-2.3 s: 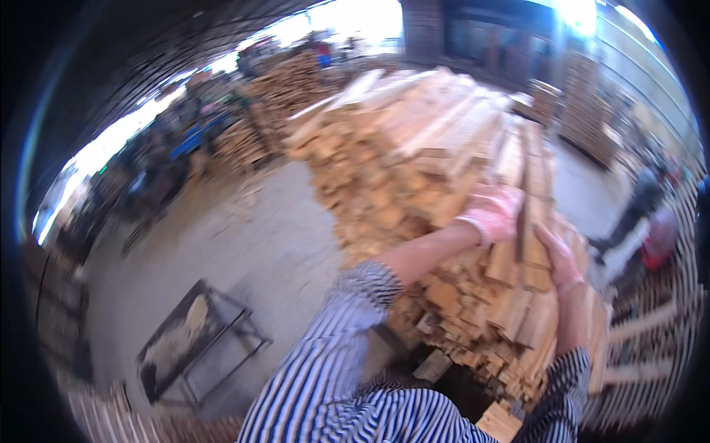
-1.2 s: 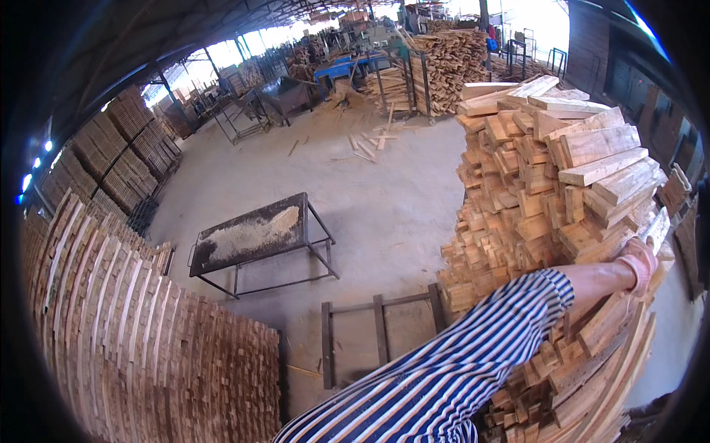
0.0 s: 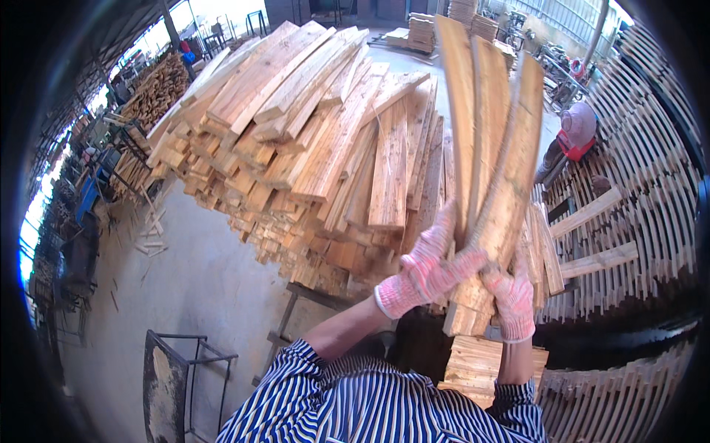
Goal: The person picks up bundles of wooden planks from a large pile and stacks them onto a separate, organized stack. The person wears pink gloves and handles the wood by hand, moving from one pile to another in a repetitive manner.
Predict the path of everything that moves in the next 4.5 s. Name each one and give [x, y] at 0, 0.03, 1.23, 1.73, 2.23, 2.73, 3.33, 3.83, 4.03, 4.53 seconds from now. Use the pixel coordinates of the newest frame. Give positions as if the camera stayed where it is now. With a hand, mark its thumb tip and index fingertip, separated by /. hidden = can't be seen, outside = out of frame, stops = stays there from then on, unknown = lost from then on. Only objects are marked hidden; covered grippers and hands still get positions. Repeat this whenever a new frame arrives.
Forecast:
bundle of wooden planks: [486, 177] [474, 175] [465, 177] [519, 254] [555, 372] [509, 426] [475, 425] outside outside outside
left hand: [476, 259]/[451, 198] [470, 249]/[442, 191] [411, 203]/[430, 192] [486, 236]/[510, 226] [517, 405]/[539, 389] [519, 420]/[517, 419] [494, 429]/[483, 428] outside outside outside
right hand: [475, 268]/[507, 241] [469, 259]/[500, 232] [499, 201]/[478, 197] [511, 394]/[543, 327] [508, 395]/[545, 395] [495, 432]/outside outside outside outside outside

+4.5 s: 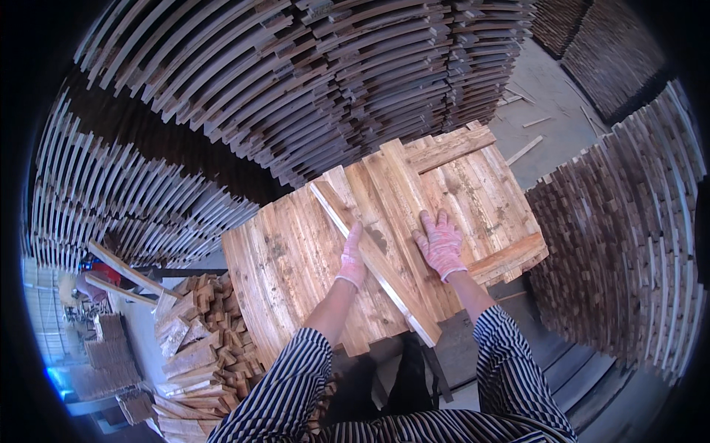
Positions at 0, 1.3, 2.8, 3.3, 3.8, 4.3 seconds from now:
bundle of wooden planks: hidden [198, 441] [183, 442] [206, 438] [203, 436] [158, 372]
left hand: [357, 221]/[369, 225] [251, 437]/[251, 428] [209, 442]/[206, 422] [266, 435]/[261, 422] [234, 436]/[229, 423] [199, 388]/[203, 362]
right hand: [413, 236]/[424, 211] [276, 360]/[262, 332] [198, 440]/[171, 428] [214, 435]/[210, 419] [211, 436]/[207, 417] [210, 417]/[181, 362]

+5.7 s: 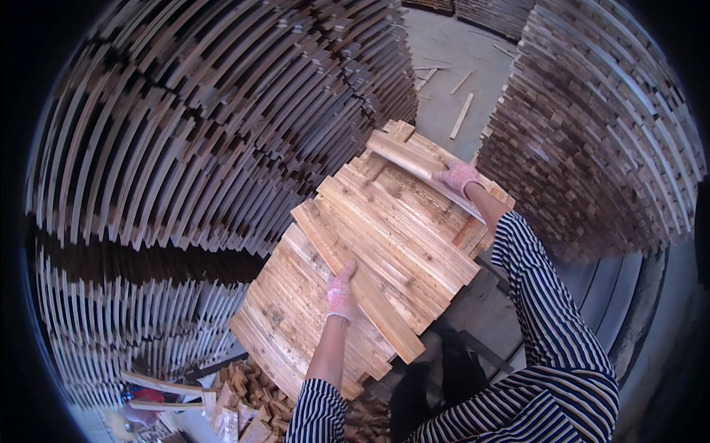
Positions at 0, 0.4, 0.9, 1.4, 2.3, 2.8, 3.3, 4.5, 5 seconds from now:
bundle of wooden planks: [427, 169] [423, 181] [421, 189] [434, 181] [446, 153] [441, 163] stops
wooden plank: [357, 281] [358, 284] [358, 282] [358, 280] [387, 265] [394, 256] [491, 293] [396, 375] [377, 412]
left hand: [352, 263]/[350, 260] [345, 259]/[350, 260] [345, 261]/[349, 261] [345, 262]/[343, 262] [355, 253]/[362, 252] [372, 233]/[382, 234] [367, 316]/[358, 310] outside outside
right hand: [430, 178]/[444, 157] [433, 200]/[428, 169] [422, 196]/[422, 168] [429, 183]/[430, 165] [435, 162]/[433, 145] [402, 240]/[400, 205] [476, 294]/[474, 292] [390, 365]/[393, 364] [377, 397]/[378, 397]

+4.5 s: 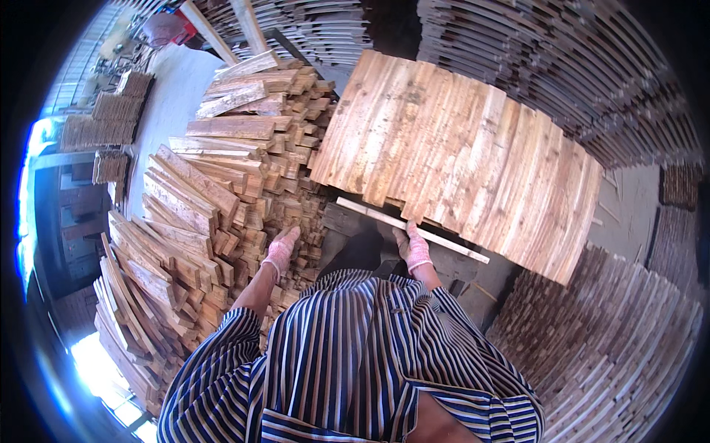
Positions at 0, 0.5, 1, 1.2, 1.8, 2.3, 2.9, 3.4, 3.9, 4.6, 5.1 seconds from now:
wooden plank: [413, 230] [370, 228] [369, 225] [397, 190] [376, 170] [350, 164] [350, 164] [350, 164] [350, 164] [383, 174] [380, 182]
wooden plank: hidden hidden hidden hidden hidden [203, 174] [212, 173] [362, 190] [402, 123] [424, 79] [430, 75]
left hand: [300, 222]/[300, 221] [294, 208]/[296, 207] [296, 205]/[299, 202] [306, 217]/[309, 216] [304, 264]/[311, 270] [316, 279]/[322, 276] [266, 227]/[292, 214] [355, 204]/[372, 201] [402, 170]/[395, 143] [371, 190]/[383, 150] [383, 194]/[382, 171]
right hand: [414, 220]/[409, 221] [372, 219]/[367, 219] [367, 217]/[366, 217] [372, 199]/[414, 189] [398, 191]/[390, 163] [257, 199]/[260, 161] [250, 198]/[260, 176] [369, 251]/[400, 204] [409, 170]/[424, 127] [389, 95]/[382, 65] [259, 103]/[262, 90]

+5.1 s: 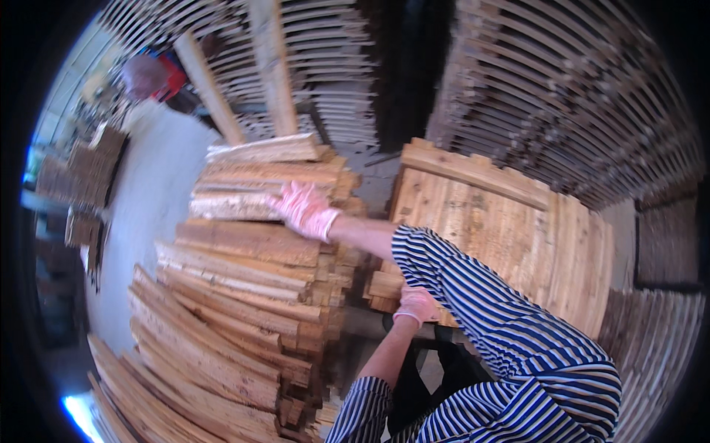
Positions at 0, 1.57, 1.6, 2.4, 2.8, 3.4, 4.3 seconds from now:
wooden plank: [433, 301] [447, 296] stops
wooden plank: [477, 174] [497, 180] [490, 178] [477, 173] stops
wooden plank: [253, 206] [588, 227] [585, 222] stops
pair of wooden planks: hidden hidden hidden [275, 183] [255, 184] [308, 249] [587, 323]
left hand: [443, 316]/[429, 286] [494, 197]/[498, 168] [494, 196]/[498, 167] [426, 346]/[400, 329] [391, 385]/[370, 377] [359, 312]/[349, 293] [453, 314]/[463, 282]
right hand: [281, 216]/[280, 194] [579, 226]/[576, 209] [580, 227]/[577, 210] [454, 246]/[452, 211] [317, 195]/[314, 159] [380, 301]/[379, 288] [579, 336]/[584, 309]

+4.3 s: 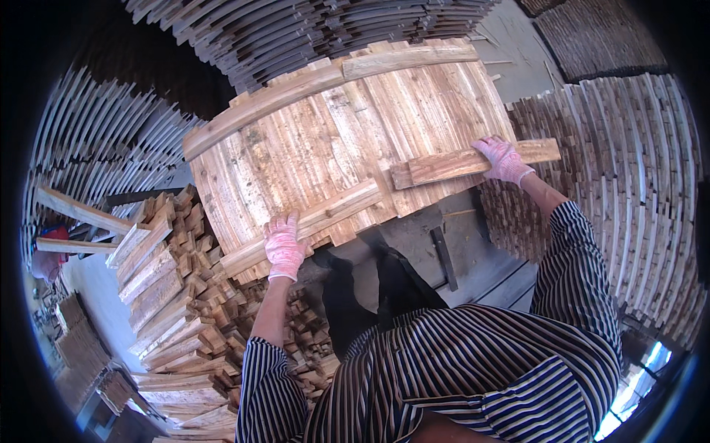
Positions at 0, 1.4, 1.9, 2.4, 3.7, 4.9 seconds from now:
pair of wooden planks: [475, 162] [421, 150] hidden hidden hidden [463, 148]
bundle of wooden planks: hidden hidden outside outside [204, 434] [92, 279]
left hand: [311, 242]/[296, 210] [313, 289]/[283, 292] outside [211, 429]/outside [226, 412]/[219, 413] [200, 295]/[188, 257]
right hand: [486, 177]/[473, 145] [398, 109]/[407, 80] [233, 412]/[200, 387] outside/[203, 437] [216, 403]/[222, 388] [240, 282]/[181, 158]

